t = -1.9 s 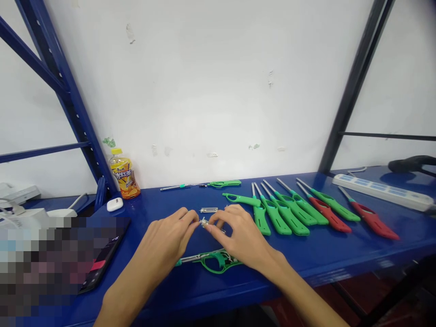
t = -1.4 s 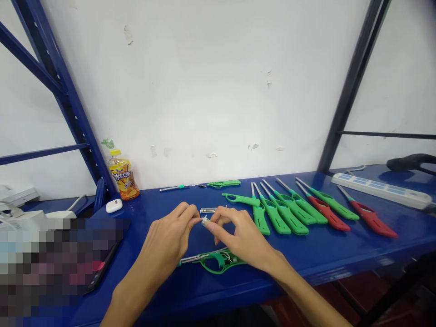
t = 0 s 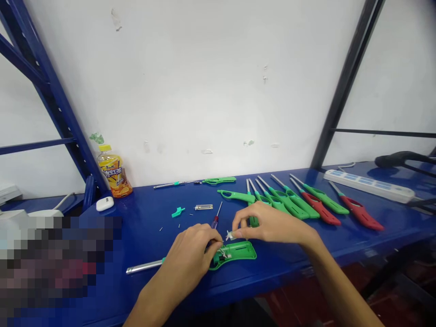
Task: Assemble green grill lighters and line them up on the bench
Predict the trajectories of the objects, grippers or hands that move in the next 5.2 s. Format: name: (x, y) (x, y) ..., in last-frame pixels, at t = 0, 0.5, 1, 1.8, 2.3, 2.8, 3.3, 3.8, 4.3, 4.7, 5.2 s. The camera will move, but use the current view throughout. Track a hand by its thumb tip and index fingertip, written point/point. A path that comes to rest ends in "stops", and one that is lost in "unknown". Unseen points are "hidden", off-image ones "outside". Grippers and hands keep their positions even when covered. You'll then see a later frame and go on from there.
left hand: (219, 241)/(223, 248) (218, 241)/(223, 247) (217, 240)/(224, 248) (216, 237)/(219, 246) (218, 237)/(221, 247) (219, 240)/(223, 248) (218, 239)/(222, 248) (216, 233)/(222, 240) (215, 232)/(220, 241) (216, 234)/(221, 244) (194, 235)/(206, 236)

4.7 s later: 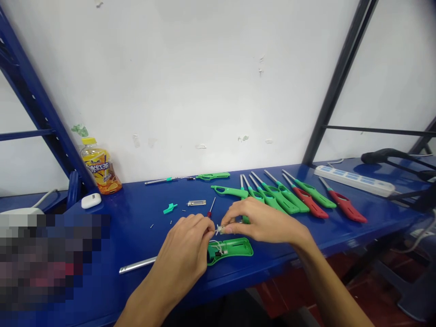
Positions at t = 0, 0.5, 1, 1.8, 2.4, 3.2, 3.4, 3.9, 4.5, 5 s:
small clear gas canister with white valve: (222, 229) (223, 229) (222, 233) (226, 241) (227, 243) (229, 245) stops
left hand: (208, 230)/(213, 240) (186, 231)/(198, 232) (180, 244)/(185, 254) (183, 249)/(188, 248) (197, 247)/(206, 255) (197, 246)/(209, 254) (194, 250)/(213, 251) (198, 248)/(218, 248) (201, 251)/(223, 251) (202, 251)/(221, 255)
right hand: (222, 232)/(220, 235) (222, 233)/(221, 235) (222, 235)/(221, 238) (225, 244)/(229, 244) (229, 246)/(232, 246) (234, 248)/(232, 248) (234, 246)/(230, 249) (236, 245)/(228, 250) (229, 250)/(220, 233) (238, 247)/(237, 251)

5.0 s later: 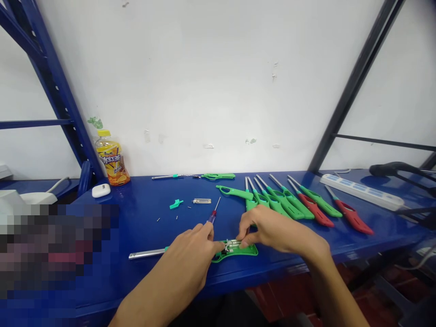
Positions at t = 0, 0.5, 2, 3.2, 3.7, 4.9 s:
small clear gas canister with white valve: (234, 243) (235, 244) (237, 239) (238, 236) (239, 238) (241, 243)
right hand: (242, 247)/(241, 250) (249, 241)/(243, 249) (248, 236)/(248, 240) (243, 237)/(241, 238) (240, 235)/(238, 241) (243, 249)/(241, 246)

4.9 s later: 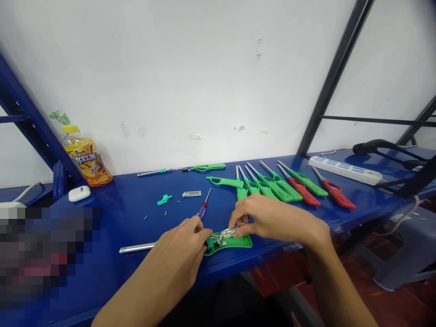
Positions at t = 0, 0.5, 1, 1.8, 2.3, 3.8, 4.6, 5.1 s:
green grill lighter body with metal nozzle: (213, 244) (213, 244) (213, 246) (212, 245) (212, 241) (202, 244) stops
green lighter handle cover shell: (226, 183) (226, 183) (226, 183) (226, 183) (222, 182) (215, 238) stops
left hand: (199, 241)/(212, 241) (202, 251)/(216, 243) (200, 258)/(222, 244) (209, 254)/(220, 248) (206, 247)/(219, 232) (185, 239)/(189, 240) stops
right hand: (233, 238)/(231, 235) (239, 237)/(233, 241) (233, 231)/(230, 229) (225, 217)/(221, 221) (224, 186)/(226, 185) (219, 245)/(225, 243) (221, 245)/(228, 244) (221, 244)/(226, 246)

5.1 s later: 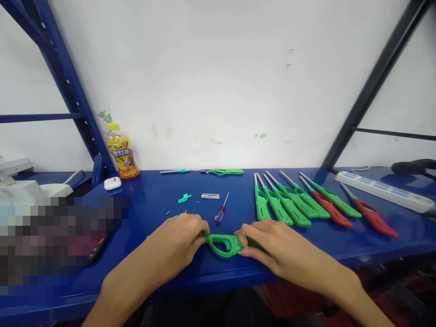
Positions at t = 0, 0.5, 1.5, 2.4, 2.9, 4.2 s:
green grill lighter body with metal nozzle: (223, 246) (222, 247) (226, 249) (230, 237) (239, 243) (251, 245)
green lighter handle cover shell: (236, 243) (235, 245) (243, 249) (251, 242) (261, 249) (268, 249)
left hand: (205, 238)/(211, 243) (203, 239)/(208, 246) (205, 240)/(218, 239) (209, 228)/(218, 224) (215, 231)/(220, 229) (218, 241)/(227, 245)
right hand: (242, 250)/(247, 252) (240, 253)/(228, 241) (243, 257)/(233, 240) (247, 251)/(242, 231) (253, 253)/(250, 236) (261, 261)/(256, 234)

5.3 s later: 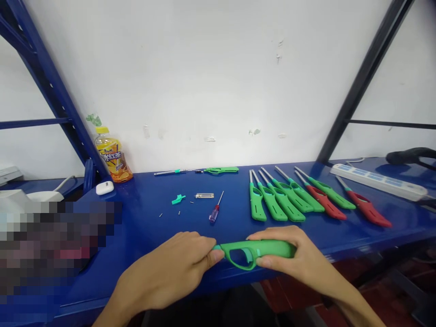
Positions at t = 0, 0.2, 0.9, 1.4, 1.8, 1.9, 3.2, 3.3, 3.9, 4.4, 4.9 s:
green grill lighter body with metal nozzle: (238, 255) (238, 255) (244, 248) (244, 250) (248, 249) (255, 253) (246, 212) (247, 213) (251, 211) (248, 215) (241, 210)
green lighter handle cover shell: (260, 248) (259, 249) (261, 240) (260, 243) (276, 250) (286, 265) (258, 235) (258, 235) (262, 235) (260, 238) (256, 234)
left hand: (219, 248)/(210, 271) (220, 246)/(211, 270) (229, 245)/(215, 267) (231, 244)/(220, 262) (230, 245)/(233, 249) (229, 243)/(239, 241) (272, 269)/(239, 207) (271, 267)/(238, 205) (272, 265)/(252, 210) (258, 240)/(243, 208) (254, 224)/(239, 206)
right hand: (254, 258)/(248, 243) (252, 263)/(244, 245) (255, 244)/(248, 239) (256, 233)/(251, 235) (293, 238)/(257, 237) (337, 290)/(256, 256) (255, 258)/(239, 232) (256, 258)/(240, 233) (257, 247)/(244, 234) (249, 240)/(241, 212) (251, 242)/(244, 206)

